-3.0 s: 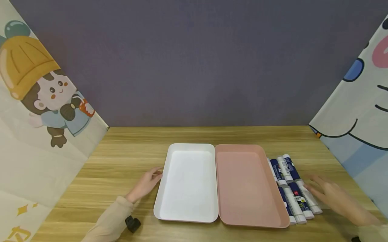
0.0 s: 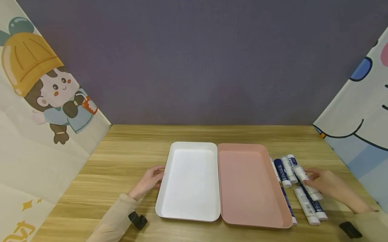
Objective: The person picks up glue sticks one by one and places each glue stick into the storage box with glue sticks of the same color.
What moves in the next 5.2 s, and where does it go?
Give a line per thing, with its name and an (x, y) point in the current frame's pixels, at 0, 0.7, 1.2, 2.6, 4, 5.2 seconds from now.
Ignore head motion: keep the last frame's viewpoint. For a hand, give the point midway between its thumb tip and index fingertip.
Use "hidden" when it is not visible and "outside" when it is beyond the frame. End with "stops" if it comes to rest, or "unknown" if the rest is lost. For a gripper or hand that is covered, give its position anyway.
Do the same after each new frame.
white glue stick: (308, 184) (284, 172) (264, 167) hidden (239, 165) (241, 164)
right hand: (308, 177) (282, 167) (261, 162) unknown

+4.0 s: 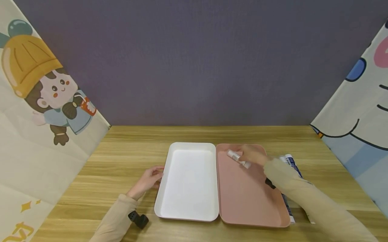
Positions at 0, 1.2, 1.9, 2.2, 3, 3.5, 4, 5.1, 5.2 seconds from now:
right hand: (240, 155) (277, 161) (306, 175) (314, 180) (320, 192) (318, 194) (315, 196) (315, 194) (315, 193)

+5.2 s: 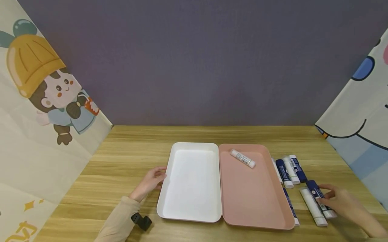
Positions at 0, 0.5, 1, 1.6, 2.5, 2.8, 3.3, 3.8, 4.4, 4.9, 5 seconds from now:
dark blue glue stick: (321, 199) (319, 195) (308, 185) (290, 168) (254, 153) (243, 150) (225, 147) (217, 143) (201, 158) (197, 162) (198, 160)
right hand: (320, 195) (320, 191) (310, 181) (290, 164) (254, 151) (243, 148) (225, 146) (215, 142) (200, 157) (195, 161) (195, 160)

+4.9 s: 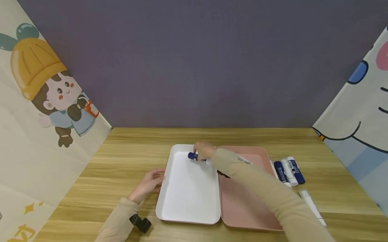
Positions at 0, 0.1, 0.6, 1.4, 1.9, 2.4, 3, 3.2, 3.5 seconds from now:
left hand: (166, 175) (167, 174) (169, 174) (169, 174) (169, 173) (173, 168) (173, 169) (170, 173) unknown
right hand: (198, 158) (198, 157) (200, 159) (202, 155) (206, 154) (217, 152) (231, 151) (237, 157) unknown

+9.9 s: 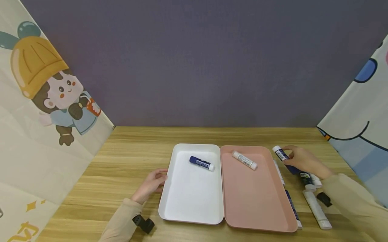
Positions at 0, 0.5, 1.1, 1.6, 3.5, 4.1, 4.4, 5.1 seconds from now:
dark blue glue stick: (286, 160) (270, 157) (247, 155) (233, 155) (201, 169) (198, 172) stops
right hand: (286, 157) (269, 154) (247, 152) (231, 153) (197, 168) (196, 172) stops

